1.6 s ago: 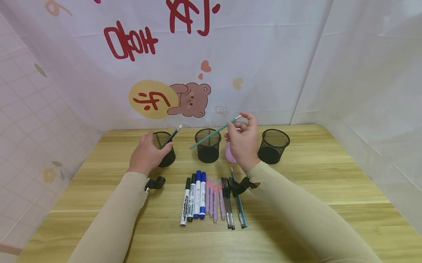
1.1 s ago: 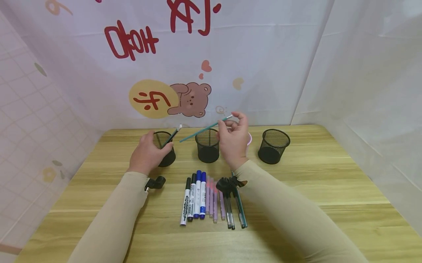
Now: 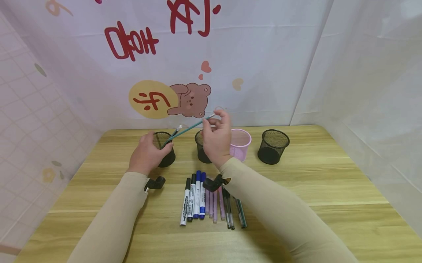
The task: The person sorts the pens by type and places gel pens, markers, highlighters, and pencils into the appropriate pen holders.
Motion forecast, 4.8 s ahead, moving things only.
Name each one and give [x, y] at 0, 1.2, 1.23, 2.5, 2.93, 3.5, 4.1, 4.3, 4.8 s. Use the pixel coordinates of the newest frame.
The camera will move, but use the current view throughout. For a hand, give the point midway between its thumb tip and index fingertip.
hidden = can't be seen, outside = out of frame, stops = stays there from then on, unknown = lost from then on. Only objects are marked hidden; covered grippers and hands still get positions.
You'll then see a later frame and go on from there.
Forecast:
teal pencil with white eraser: [190, 129] [179, 135] [179, 135] [169, 142] stops
left hand: [162, 138] [162, 138] [162, 138] [163, 138] [163, 138] [164, 139] [170, 139] stops
right hand: [208, 115] [195, 122] [195, 122] [194, 132] [217, 157] [232, 169] [234, 174] stops

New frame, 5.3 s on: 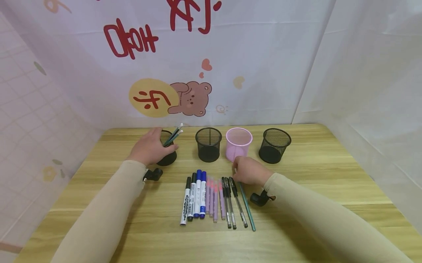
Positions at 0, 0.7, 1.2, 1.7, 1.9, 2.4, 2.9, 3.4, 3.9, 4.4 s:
teal pencil with white eraser: [245, 199] [244, 192] [236, 182] [227, 167] [224, 164] [218, 153] [214, 136] [201, 129] [192, 128] [188, 131]
right hand: [236, 175] [236, 165] [233, 155] [231, 141] [232, 137] [232, 129] [234, 119] [224, 114] [215, 116] [211, 119]

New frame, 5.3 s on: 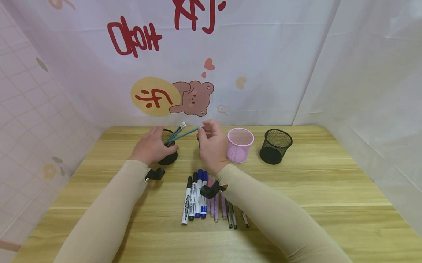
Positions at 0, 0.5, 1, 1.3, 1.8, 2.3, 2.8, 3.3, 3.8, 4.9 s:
black-capped clear gel pen: [243, 214] [243, 214] [243, 214] [243, 214] [243, 214] [243, 214] [243, 214] [248, 205] [248, 205] [256, 202]
left hand: [171, 138] [171, 138] [171, 137] [171, 138] [170, 138] [171, 137] [174, 124] [215, 135] [223, 137] [217, 138]
right hand: [201, 126] [191, 130] [193, 134] [200, 135] [212, 136] [227, 160] [233, 179] [233, 184] stops

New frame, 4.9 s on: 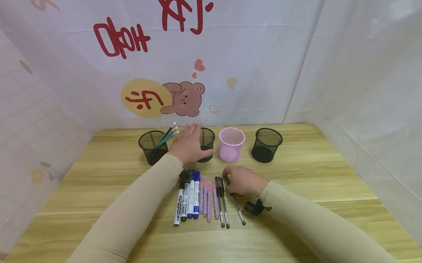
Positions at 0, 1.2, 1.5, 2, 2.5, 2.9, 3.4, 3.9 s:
black-capped clear gel pen: [235, 200] [235, 190] [232, 180] [229, 163] [229, 151] [230, 142] [232, 131] [226, 131]
right hand: [227, 185] [227, 174] [229, 162] [233, 146] [238, 135] [241, 128] [245, 122] [239, 123]

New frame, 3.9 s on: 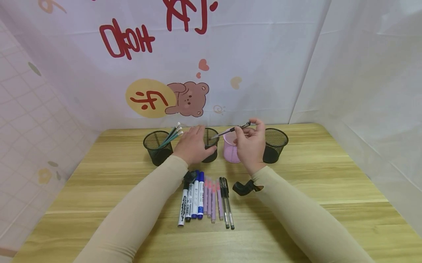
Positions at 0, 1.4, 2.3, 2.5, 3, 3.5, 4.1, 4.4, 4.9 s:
black-capped clear gel pen: [231, 131] [215, 141] [211, 143] stops
right hand: [243, 123] [228, 132] [224, 137] [223, 140] [219, 156] [224, 181] [226, 186] stops

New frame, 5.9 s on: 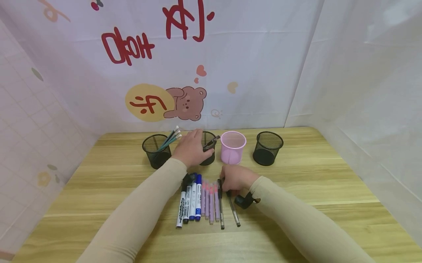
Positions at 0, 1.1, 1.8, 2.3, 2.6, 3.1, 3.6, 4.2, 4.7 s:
black-capped clear gel pen: [231, 202] [227, 152] [230, 133] [229, 134] [226, 135] [223, 137] [218, 139] [214, 142] [210, 144]
right hand: [225, 186] [236, 136] [243, 126] [241, 128] [240, 129] [236, 132] [231, 134] [227, 136] [224, 137]

